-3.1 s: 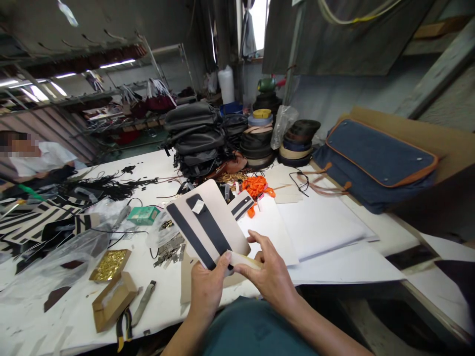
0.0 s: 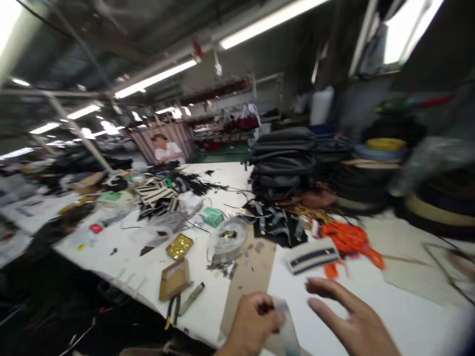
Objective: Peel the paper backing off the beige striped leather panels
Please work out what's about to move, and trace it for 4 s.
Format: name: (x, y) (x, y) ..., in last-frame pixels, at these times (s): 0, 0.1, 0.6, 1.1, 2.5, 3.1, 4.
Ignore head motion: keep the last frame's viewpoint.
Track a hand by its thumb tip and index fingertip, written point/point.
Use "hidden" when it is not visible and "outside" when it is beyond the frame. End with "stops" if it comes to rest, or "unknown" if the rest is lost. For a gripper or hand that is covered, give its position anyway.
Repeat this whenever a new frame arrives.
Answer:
beige panel with black stripes: (312, 257) (312, 257) (312, 257) (315, 264) (329, 353) (308, 354) outside
strip of cream paper tape: (286, 326) (296, 333) (335, 343) outside outside outside outside
left hand: (289, 315)/(285, 316) (296, 314)/(290, 306) (333, 315)/(324, 299) (328, 253)/(324, 240) (343, 315)/(333, 305) (312, 293)/(303, 284) outside
right hand: (308, 301)/(307, 289) (299, 312)/(293, 297) (335, 305)/(328, 311) (379, 340)/(365, 352) (348, 318)/(347, 340) outside outside

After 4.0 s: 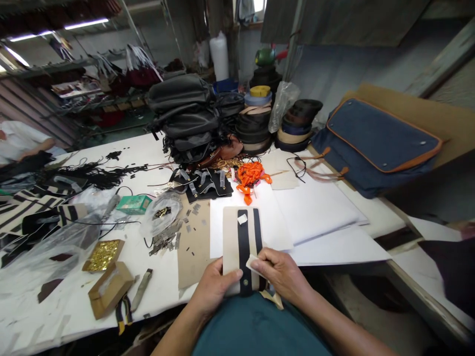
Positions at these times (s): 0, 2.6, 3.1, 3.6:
beige panel with black stripes: (218, 184) (218, 184) (218, 179) (219, 241)
strip of cream paper tape: (264, 282) hidden (246, 227) (230, 223)
left hand: (244, 271)/(244, 260) (212, 195)/(221, 191) (220, 181)/(225, 182) (205, 203)/(210, 200)

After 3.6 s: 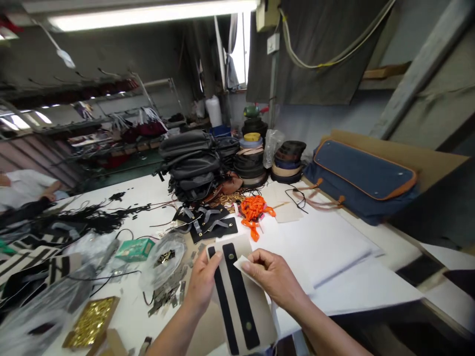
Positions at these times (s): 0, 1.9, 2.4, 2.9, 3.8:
beige panel with black stripes: (239, 295) hidden hidden (229, 301) (241, 275)
strip of cream paper tape: (249, 272) hidden hidden (260, 327) (276, 322)

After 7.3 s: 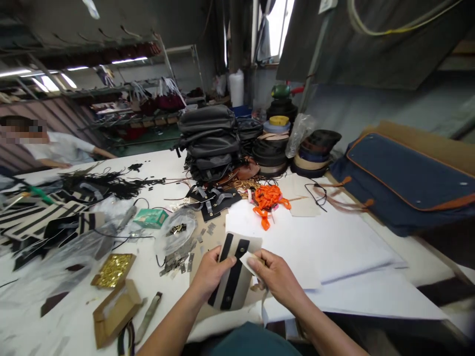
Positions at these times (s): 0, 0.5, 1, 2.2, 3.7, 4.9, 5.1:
beige panel with black stripes: (235, 272) (244, 308) (255, 335) (236, 303) (258, 301) (259, 291) (252, 289)
strip of cream paper tape: (252, 267) (256, 286) (270, 309) (257, 341) (281, 339) (279, 336) (274, 339)
left hand: (236, 259)/(235, 258) (238, 285)/(236, 274) (255, 292)/(253, 290) (230, 268)/(229, 268) (256, 315)/(253, 306) (268, 316)/(264, 306) (262, 319)/(261, 309)
right hand: (249, 259)/(253, 271) (254, 280)/(259, 290) (257, 287)/(264, 298) (250, 335)/(249, 338) (267, 304)/(275, 314) (272, 321)/(289, 335) (262, 322)/(281, 337)

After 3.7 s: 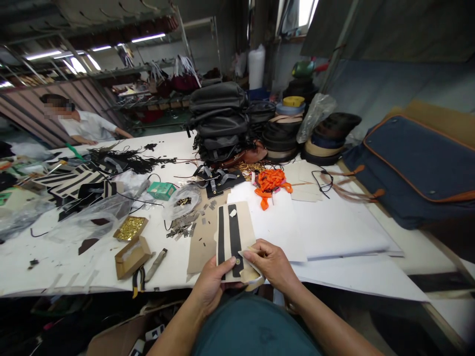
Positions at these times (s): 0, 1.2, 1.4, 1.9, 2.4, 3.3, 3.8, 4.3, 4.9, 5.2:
beige panel with black stripes: (237, 242) (240, 237) (235, 236) (163, 272) (143, 329) hidden hidden hidden hidden hidden
beige panel with black stripes: (224, 183) (224, 183) (224, 183) (224, 183) (224, 183) (224, 183) (224, 179) (237, 181) (231, 238) (233, 251)
strip of cream paper tape: (254, 275) (253, 274) (249, 276) (225, 272) (221, 260) (236, 214) (244, 208) (253, 202) (238, 210) (238, 224)
left hand: (236, 257)/(236, 255) (247, 261)/(246, 256) (242, 262)/(243, 257) (172, 287)/(170, 285) (172, 302)/(170, 300) (238, 206)/(241, 215) (233, 178)/(235, 172) (231, 174)/(234, 175) (212, 204)/(225, 208) (228, 219)/(232, 218)
right hand: (246, 250)/(253, 260) (248, 263)/(262, 276) (241, 263)/(255, 276) (215, 264)/(220, 274) (215, 244)/(220, 249) (237, 199)/(239, 207) unknown

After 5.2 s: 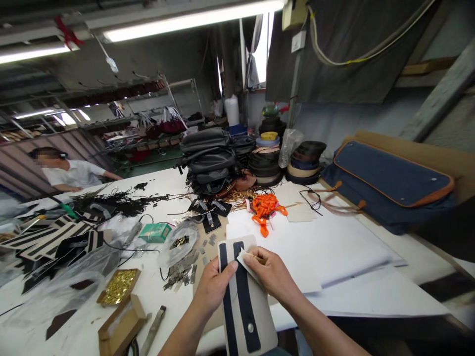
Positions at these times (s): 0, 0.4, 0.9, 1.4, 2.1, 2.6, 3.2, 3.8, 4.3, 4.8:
beige panel with black stripes: (246, 297) (253, 322) (258, 319) (262, 308) (241, 275) (250, 274) (254, 263) (215, 262) outside outside
strip of cream paper tape: (247, 264) (259, 285) (261, 280) (273, 292) (291, 325) (285, 318) (272, 296) (266, 302) (233, 302) (223, 294)
left hand: (236, 260)/(239, 258) (249, 273)/(252, 270) (252, 267)/(253, 270) (239, 258)/(237, 255) (245, 287)/(244, 277) (267, 290)/(261, 281) (264, 285)/(258, 278) (226, 276)/(223, 269) outside unknown
right hand: (244, 255)/(250, 265) (251, 270)/(259, 285) (256, 282)/(257, 286) (265, 287)/(268, 296) (275, 282)/(278, 291) (269, 290)/(279, 305) (267, 297)/(288, 310) (254, 282)/(263, 298) (219, 282)/(224, 292) (212, 277)/(221, 285)

